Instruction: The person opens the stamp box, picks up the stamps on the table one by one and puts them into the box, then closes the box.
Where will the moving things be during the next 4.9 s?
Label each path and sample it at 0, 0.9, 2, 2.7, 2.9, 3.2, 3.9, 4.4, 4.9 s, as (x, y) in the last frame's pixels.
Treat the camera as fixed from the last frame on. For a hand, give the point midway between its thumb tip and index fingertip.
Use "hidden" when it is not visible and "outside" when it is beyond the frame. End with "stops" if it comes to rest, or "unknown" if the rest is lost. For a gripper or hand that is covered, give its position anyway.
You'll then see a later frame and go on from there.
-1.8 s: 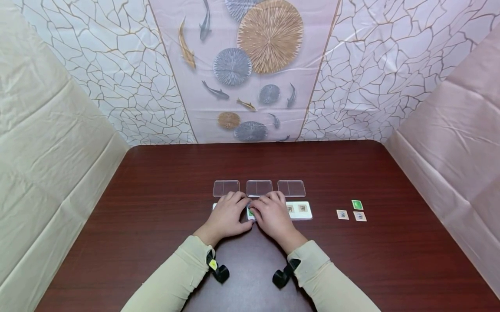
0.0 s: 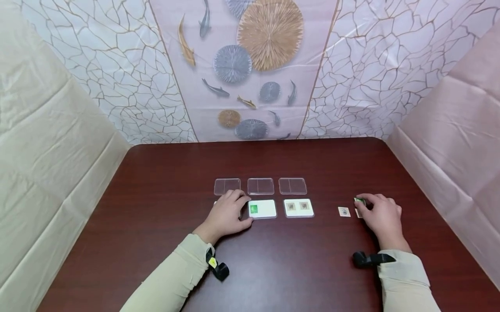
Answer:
green stamp: (359, 200) (346, 196) (289, 198) (268, 205) (267, 206) (266, 207) (266, 208) hidden hidden
right hand: (360, 200) (352, 191) (294, 194) (274, 202) (271, 203) stops

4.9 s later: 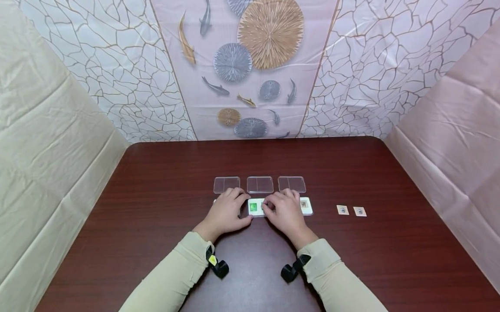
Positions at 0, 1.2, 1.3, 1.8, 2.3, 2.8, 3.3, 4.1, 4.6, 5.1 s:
beige stamp: (342, 210) (342, 210) (342, 210) (342, 210) (341, 209) (333, 205) (319, 192) (251, 197) (226, 204) (220, 207)
left hand: (255, 205) (228, 206) (225, 206) stops
right hand: (269, 203) (293, 199) (302, 199) (342, 205) (342, 208) (337, 202) (324, 191) (257, 195) (229, 201) (225, 204)

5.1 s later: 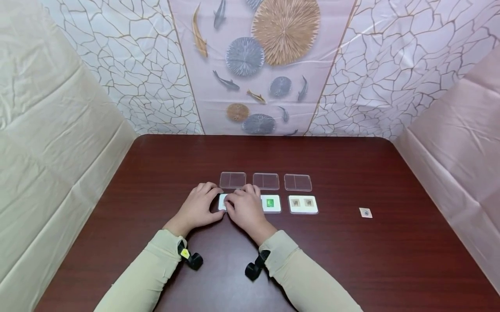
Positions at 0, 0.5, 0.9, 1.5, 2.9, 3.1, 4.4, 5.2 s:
beige stamp: (366, 212) (366, 212) (366, 212) (366, 212) (365, 212) (365, 211) (364, 204) (311, 190)
right hand: (231, 200) (228, 200) (228, 197) (280, 194) (367, 210) (368, 210) (366, 201) (315, 187)

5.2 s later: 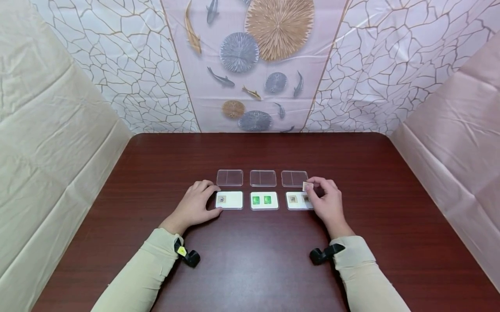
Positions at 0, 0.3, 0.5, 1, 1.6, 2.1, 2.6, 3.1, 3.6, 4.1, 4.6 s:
beige stamp: (308, 186) (295, 184) (284, 185) (261, 188) (243, 194) (236, 196) stops
right hand: (312, 183) (298, 182) (288, 183) (264, 186) (246, 191) (239, 194) (238, 197) (237, 197) (241, 176) (239, 178) (239, 185)

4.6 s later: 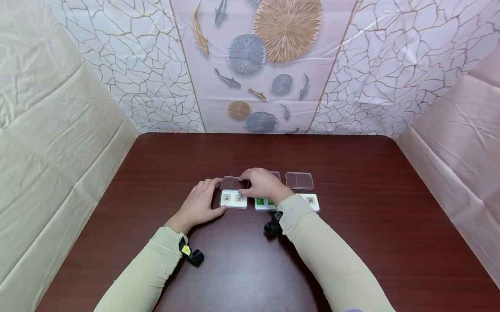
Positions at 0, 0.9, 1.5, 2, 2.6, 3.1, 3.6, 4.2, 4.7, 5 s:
clear plastic box lid: (234, 184) (235, 194) (235, 198) (235, 197) (237, 198) (238, 197) (243, 199) stops
clear plastic box lid: (276, 176) (276, 176) (276, 176) (276, 176) (276, 176) (276, 176) (271, 179) (269, 179) (268, 188) (269, 195)
left hand: (230, 193) (231, 193) (231, 197) (231, 197) (231, 197) (231, 196) (236, 191) (254, 194) (256, 195) (259, 196)
right hand: (244, 186) (245, 195) (245, 198) (245, 200) (245, 200) (244, 200) (271, 177) (272, 182) (273, 190) (275, 195)

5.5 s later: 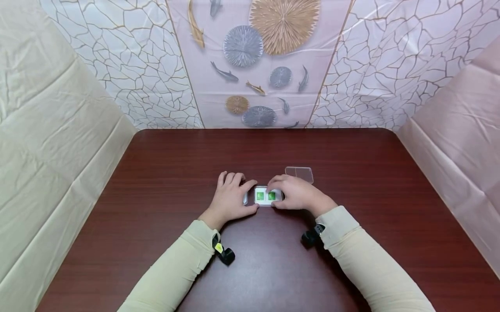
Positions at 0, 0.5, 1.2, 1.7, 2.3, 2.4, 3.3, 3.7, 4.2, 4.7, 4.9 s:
clear plastic box lid: (299, 174) (299, 174) (299, 174) (299, 174) (297, 173) (297, 173) (302, 182) (301, 192) (301, 196) stops
left hand: (261, 193) (262, 195) (262, 196) (263, 196) (264, 193) (265, 193) (293, 196) stops
right hand: (275, 198) (275, 199) (275, 202) (273, 203) (282, 186) (290, 178) (305, 184) (305, 194) (303, 197) stops

